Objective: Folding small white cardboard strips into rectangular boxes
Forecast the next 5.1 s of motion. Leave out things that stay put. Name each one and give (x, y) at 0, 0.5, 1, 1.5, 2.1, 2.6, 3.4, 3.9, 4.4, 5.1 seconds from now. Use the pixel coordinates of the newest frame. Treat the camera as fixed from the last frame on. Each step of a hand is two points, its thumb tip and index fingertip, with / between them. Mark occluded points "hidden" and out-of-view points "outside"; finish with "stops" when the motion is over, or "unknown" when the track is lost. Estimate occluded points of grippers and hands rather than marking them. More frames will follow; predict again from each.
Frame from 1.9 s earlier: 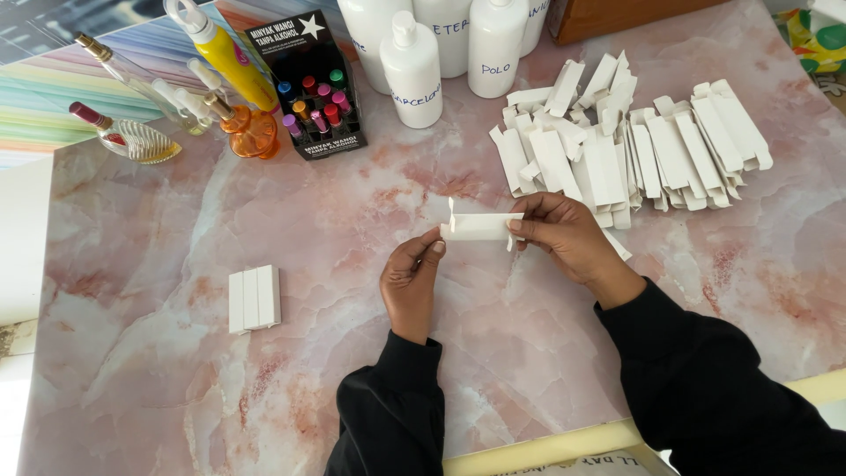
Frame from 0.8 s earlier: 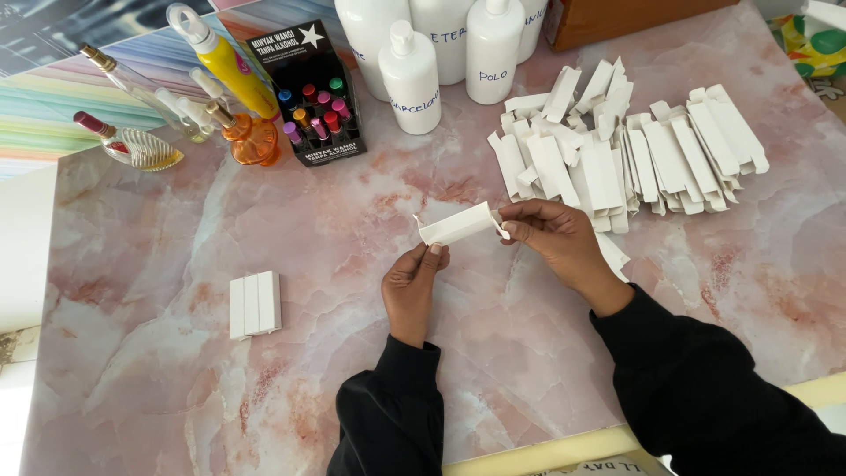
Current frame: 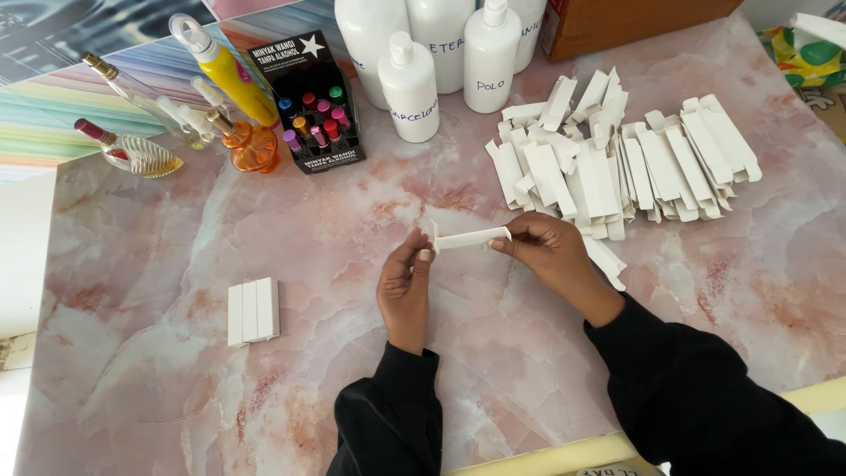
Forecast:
small white cardboard box: (471, 239) (471, 244) (476, 240) (479, 250) (477, 245) (458, 248) (458, 262) (457, 258) (467, 266) (456, 259)
left hand: (426, 253)/(417, 233) (447, 263)/(421, 232) (453, 263)/(441, 240) (447, 260)/(441, 237) (438, 258)/(434, 232) (427, 251)/(416, 228) (459, 264)/(426, 227) (447, 255)/(433, 245) (471, 273)/(447, 251) (435, 258)/(441, 243)
right hand: (496, 241)/(499, 240) (492, 247)/(492, 237) (499, 243)/(496, 215) (494, 255)/(501, 237) (490, 245)/(496, 225) (496, 237)/(481, 238) (475, 272)/(474, 263) (466, 293)/(462, 239) (469, 278)/(463, 249) (474, 272)/(481, 268)

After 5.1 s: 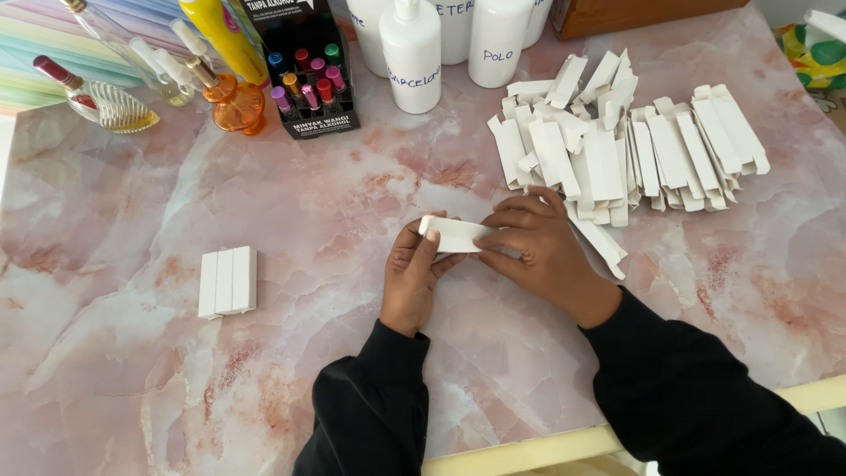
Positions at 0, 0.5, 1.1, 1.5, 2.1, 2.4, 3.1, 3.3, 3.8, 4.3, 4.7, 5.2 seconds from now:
small white cardboard box: (456, 235) (447, 239) (458, 246) (444, 232) (468, 251) (471, 252) (458, 231) (452, 227) (469, 230) (444, 253) (457, 232) (473, 228)
left hand: (434, 232)/(440, 218) (454, 244)/(447, 223) (456, 242)/(457, 232) (432, 224)/(434, 209) (451, 245)/(440, 217) (471, 258)/(458, 215) (450, 233)/(444, 225) (443, 233)/(427, 221) (477, 266)/(450, 213) (452, 248)/(444, 240) (435, 231)/(424, 207) (447, 243)/(436, 223)
right hand: (475, 249)/(482, 246) (466, 263)/(468, 248) (463, 264)/(465, 246) (470, 248)/(466, 243) (478, 241)/(476, 246) (477, 239)/(472, 228) (478, 248)/(480, 228) (483, 236)/(487, 209) (494, 232)/(491, 219) (470, 261)/(471, 268) (472, 254)/(476, 228) (499, 208)/(499, 217)

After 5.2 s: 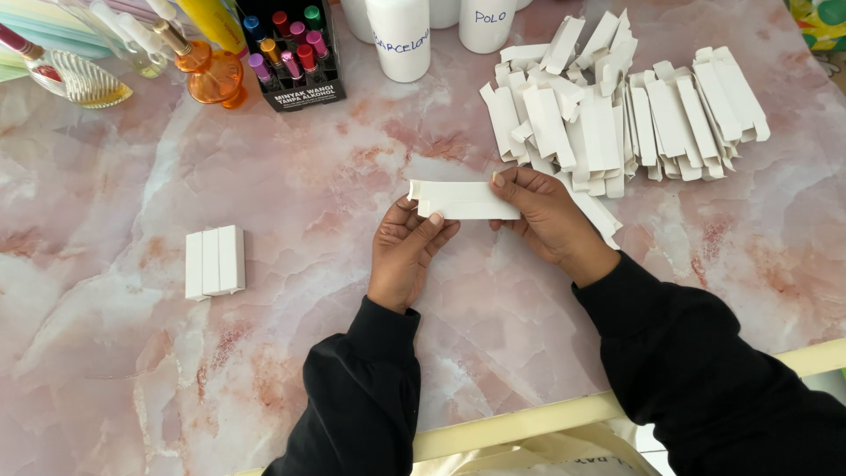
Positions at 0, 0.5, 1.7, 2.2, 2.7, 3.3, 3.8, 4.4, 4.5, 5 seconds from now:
small white cardboard box: (464, 200) (447, 190) (462, 196) (457, 188) (446, 195) (473, 190) (463, 209) (454, 207) (451, 212) (459, 233)
left hand: (438, 215)/(426, 195) (403, 198)/(410, 190) (432, 204)/(421, 195) (435, 207)/(420, 187) (425, 202)/(414, 183) (438, 210)/(425, 186) (444, 217)/(432, 194) (436, 214)/(454, 200) (434, 216)/(452, 199) (448, 232)/(451, 198)
right hand: (490, 178)/(490, 187) (491, 176)/(492, 170) (492, 180)/(493, 165) (487, 187)/(500, 151) (484, 206)/(484, 187) (489, 182)/(509, 156) (471, 218)/(471, 199) (472, 217)/(460, 199) (469, 222)/(453, 201) (461, 276)/(446, 219)

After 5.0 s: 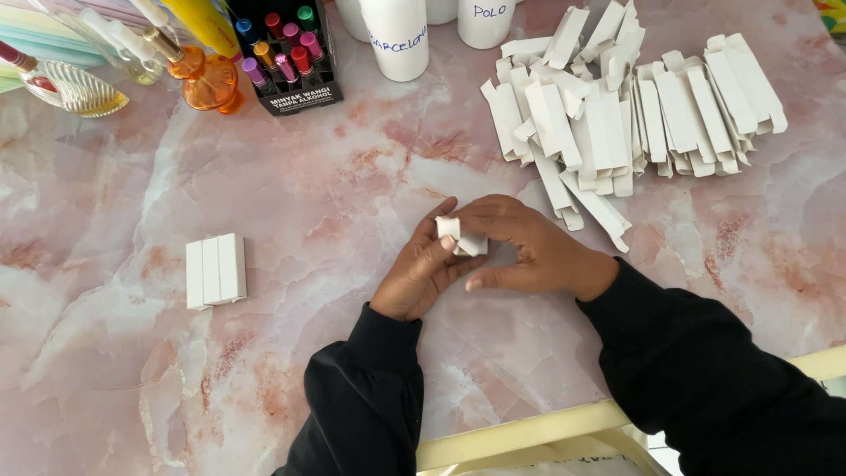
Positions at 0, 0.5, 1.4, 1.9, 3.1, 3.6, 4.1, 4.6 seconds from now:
small white cardboard box: (461, 238) (485, 252) (460, 227) (462, 231) (462, 243) (462, 242) (450, 232) (454, 239)
left hand: (449, 237)/(453, 200) (474, 267)/(460, 213) (472, 247)/(413, 190) (481, 248)/(465, 202) (488, 252)/(476, 209) (480, 253)/(469, 212) (467, 241)/(450, 206) (479, 248)/(455, 206)
right hand: (463, 283)/(446, 224) (466, 286)/(470, 258) (475, 237)/(474, 223) (472, 243)/(473, 212) (478, 238)/(476, 220) (480, 235)/(475, 217) (472, 232)/(465, 216) (470, 234)/(471, 225)

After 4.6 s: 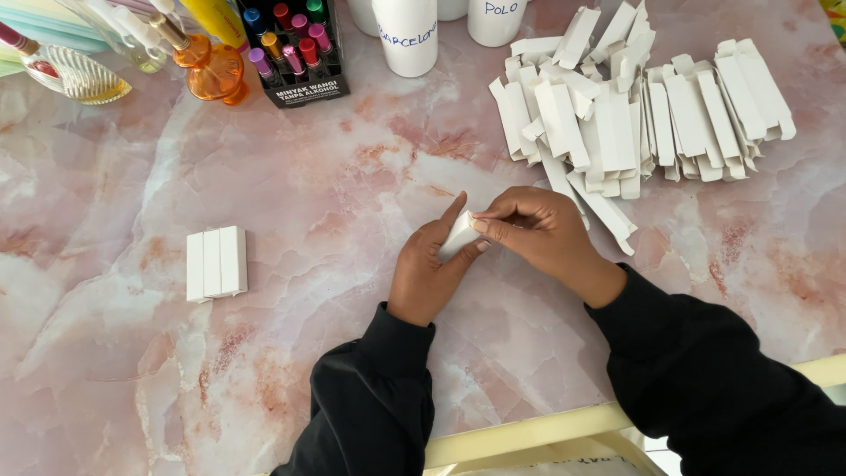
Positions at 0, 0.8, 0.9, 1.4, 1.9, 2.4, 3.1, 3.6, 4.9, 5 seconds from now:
small white cardboard box: (459, 235) (458, 232) (459, 231) (467, 217) (473, 176) (470, 206) (463, 221) stops
left hand: (484, 245)/(460, 203) (476, 245)/(458, 202) (479, 241)/(457, 197) (462, 234)/(457, 184) (426, 211)/(420, 191) (482, 230)/(469, 192) (452, 228)/(440, 192) (458, 232)/(418, 180) (469, 227)/(462, 199) (473, 230)/(466, 202)
right hand: (476, 231)/(477, 221) (474, 239)/(474, 231) (475, 232)/(476, 222) (481, 226)/(479, 190) (491, 214)/(497, 206) (473, 230)/(478, 185) (474, 237)/(475, 202) (480, 233)/(481, 203) (488, 215)/(491, 203) (483, 218)/(489, 208)

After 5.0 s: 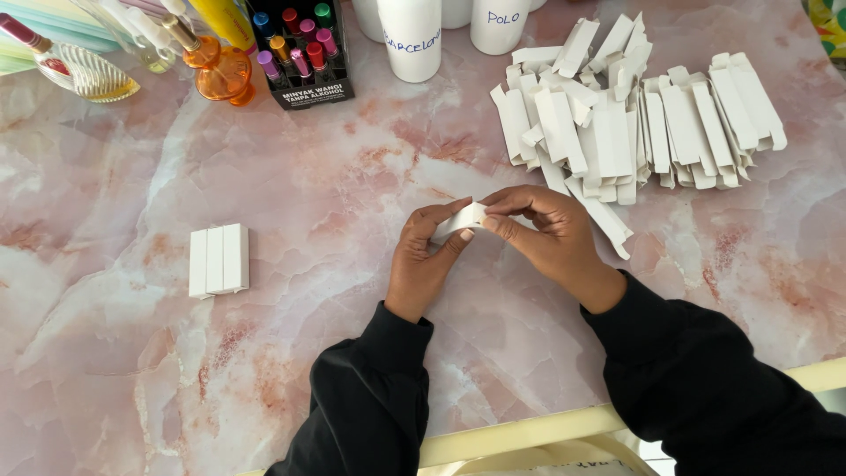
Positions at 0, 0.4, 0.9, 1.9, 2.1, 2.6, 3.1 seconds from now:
small white cardboard box: (463, 219) (462, 222) (462, 221) (449, 218) (456, 219) (492, 201) (499, 213)
left hand: (473, 233)/(467, 205) (474, 232)/(467, 205) (473, 233)/(468, 206) (460, 226)/(452, 200) (468, 227)/(458, 197) (473, 234)/(468, 208) (475, 252)/(487, 224)
right hand: (484, 221)/(489, 211) (486, 215)/(490, 209) (483, 220)/(490, 213) (475, 236)/(468, 221) (475, 228)/(481, 218) (519, 178)/(515, 163) (515, 186)/(510, 173)

